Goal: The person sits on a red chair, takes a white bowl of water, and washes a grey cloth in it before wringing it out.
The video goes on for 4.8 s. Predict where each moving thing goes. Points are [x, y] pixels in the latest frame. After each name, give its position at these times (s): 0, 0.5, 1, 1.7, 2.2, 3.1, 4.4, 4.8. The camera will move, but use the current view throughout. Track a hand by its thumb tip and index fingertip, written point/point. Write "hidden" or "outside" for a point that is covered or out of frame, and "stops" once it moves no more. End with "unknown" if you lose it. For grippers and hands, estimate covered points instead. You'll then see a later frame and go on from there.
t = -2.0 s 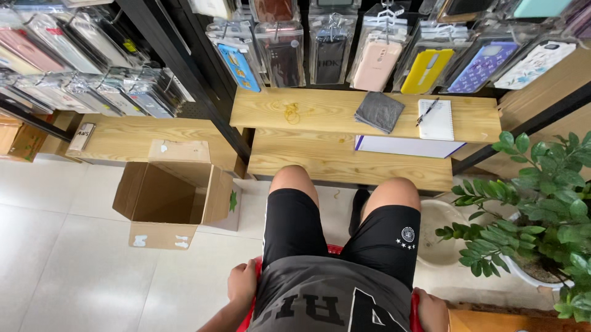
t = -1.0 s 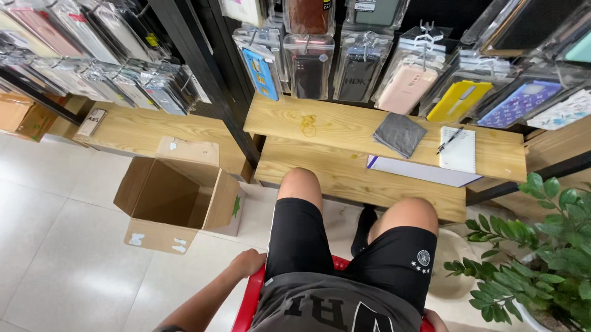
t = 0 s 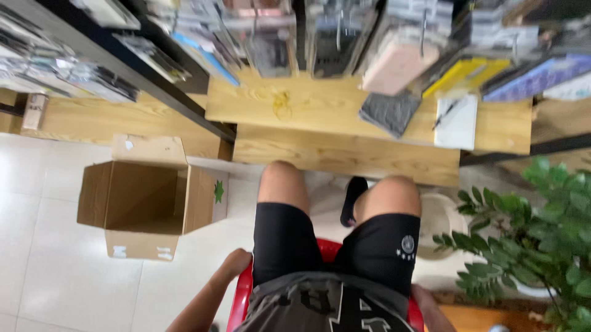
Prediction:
bunch of yellow rubber bands: [282, 104] [282, 104] hidden hidden hidden [326, 163] [326, 157] [326, 157]
left hand: [247, 266]/[247, 274] [243, 212]/[240, 213] [310, 118]/[312, 113] [265, 111]/[264, 111] [233, 108]/[235, 103] [336, 162]/[337, 162] [340, 261]/[343, 264] [341, 239]/[336, 255]
right hand: [407, 292]/[401, 298] [423, 260]/[424, 264] [354, 202]/[353, 207] [352, 197]/[352, 207] [350, 197]/[350, 204] [347, 200]/[348, 200] [320, 240]/[323, 221] [403, 262]/[403, 262]

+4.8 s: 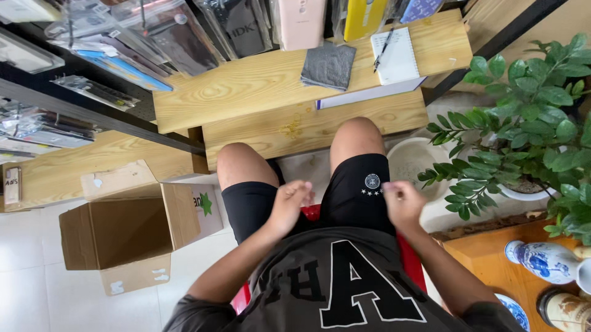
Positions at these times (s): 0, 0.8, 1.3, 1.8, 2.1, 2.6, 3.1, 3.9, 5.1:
white plastic bowl: [417, 170] [417, 169] [411, 174] [407, 179] [404, 180] [405, 166] [402, 137] [304, 178] [309, 181]
grey cloth: [328, 66] [328, 66] [328, 66] [328, 66] [328, 66] [328, 66] [328, 66] [328, 66] [334, 103]
left hand: [310, 189]/[309, 205] [270, 186]/[264, 186] [270, 186]/[264, 187] [272, 183]/[265, 185] [270, 186]/[264, 188] [268, 193]/[265, 194] [267, 193]/[265, 194] [264, 162]/[269, 137] [267, 163]/[265, 146]
right hand: [382, 194]/[382, 194] [414, 191]/[408, 201] [405, 192]/[404, 195] [401, 202]/[402, 204] [406, 208]/[411, 207] [420, 201]/[429, 200] [447, 182]/[448, 171] [348, 170]/[354, 163] [348, 94]/[354, 103]

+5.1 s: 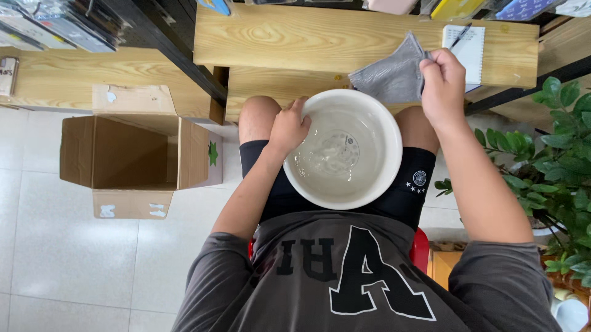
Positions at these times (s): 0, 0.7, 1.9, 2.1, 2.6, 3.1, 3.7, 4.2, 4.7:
grey cloth: [395, 76] [320, 150] [337, 138] [337, 136] [334, 131] [335, 138] [334, 142] stops
left hand: [306, 118]/[308, 100] [321, 124]/[325, 115] [331, 140]/[321, 119] [336, 143]/[326, 119] [332, 128]/[329, 127] [331, 129]/[326, 130] [330, 122]/[337, 128] [321, 143]/[313, 134] [326, 130]/[328, 141]
right hand: [425, 66]/[428, 77] [326, 176]/[325, 165] [347, 126]/[351, 119] [346, 124]/[351, 118] [346, 133]/[352, 129] [344, 127]/[349, 127] [336, 128]/[338, 139] [342, 137]/[351, 139] [342, 127]/[345, 136]

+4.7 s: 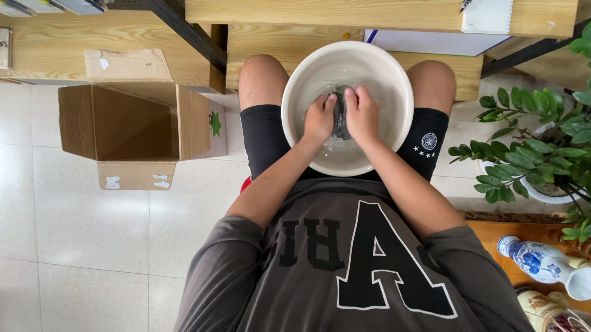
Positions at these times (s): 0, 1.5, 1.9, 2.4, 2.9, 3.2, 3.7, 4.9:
left hand: [331, 97]/[334, 110] [334, 95]/[322, 97] [336, 98]/[327, 103] [340, 83]/[352, 97] [336, 82]/[348, 96] [339, 82]/[351, 95] [325, 96]/[312, 97] [352, 86]/[350, 95]
right hand: [349, 93]/[352, 103] [345, 102]/[357, 107] [350, 91]/[355, 99] [353, 88]/[352, 101] [347, 92]/[347, 103] [349, 93]/[348, 107] [345, 100]/[361, 102] [358, 82]/[350, 96]

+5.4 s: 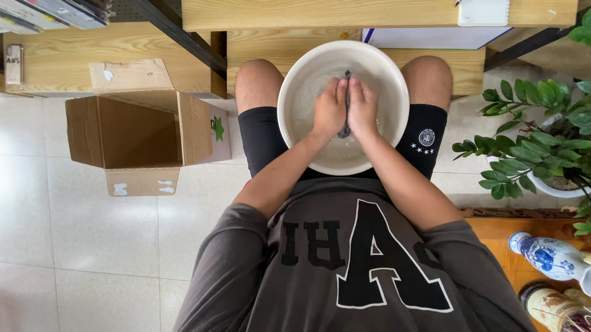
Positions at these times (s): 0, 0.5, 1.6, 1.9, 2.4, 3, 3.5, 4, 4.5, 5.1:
grey cloth: [347, 106] [346, 103] [341, 99] [344, 127] [340, 116] [335, 103] [347, 122] [341, 121] stops
left hand: [345, 82]/[346, 94] [336, 77]/[344, 92] [318, 127]/[330, 85] [347, 114]/[352, 104] [332, 101]/[332, 106] [331, 119]/[328, 115] [329, 115]/[345, 99] [331, 129]/[335, 122] [333, 130]/[337, 132] [339, 132]/[342, 120]
right hand: [352, 79]/[345, 95] [354, 80]/[348, 92] [331, 111]/[333, 99] [320, 135]/[329, 125] [335, 116]/[338, 116] [338, 112]/[342, 110] [327, 125]/[330, 124] [333, 137]/[334, 134] [341, 120]/[344, 118] [345, 132]/[349, 125]

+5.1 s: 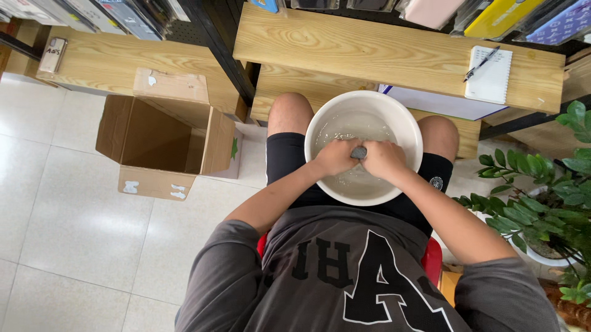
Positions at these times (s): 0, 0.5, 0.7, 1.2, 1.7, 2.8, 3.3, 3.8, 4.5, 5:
grey cloth: [359, 152] [375, 176] [367, 168] [351, 151] [354, 149] [364, 142] [349, 135] [349, 127] [345, 136] [345, 147]
left hand: [358, 164]/[361, 154] [370, 170]/[373, 162] [362, 158]/[358, 161] [353, 157]/[350, 156] [365, 161]/[353, 160] [357, 137]/[358, 144] [370, 167]/[371, 159] [347, 137]/[353, 130] [338, 134]/[347, 132] [345, 143]/[345, 137]
right hand: [364, 165]/[368, 159] [357, 190]/[371, 183] [356, 183]/[363, 181] [358, 142]/[359, 146] [358, 132]/[363, 144] [369, 152]/[371, 137] [368, 144]/[364, 135] [358, 152]/[362, 144] [352, 166]/[353, 143] [364, 144]/[362, 132]

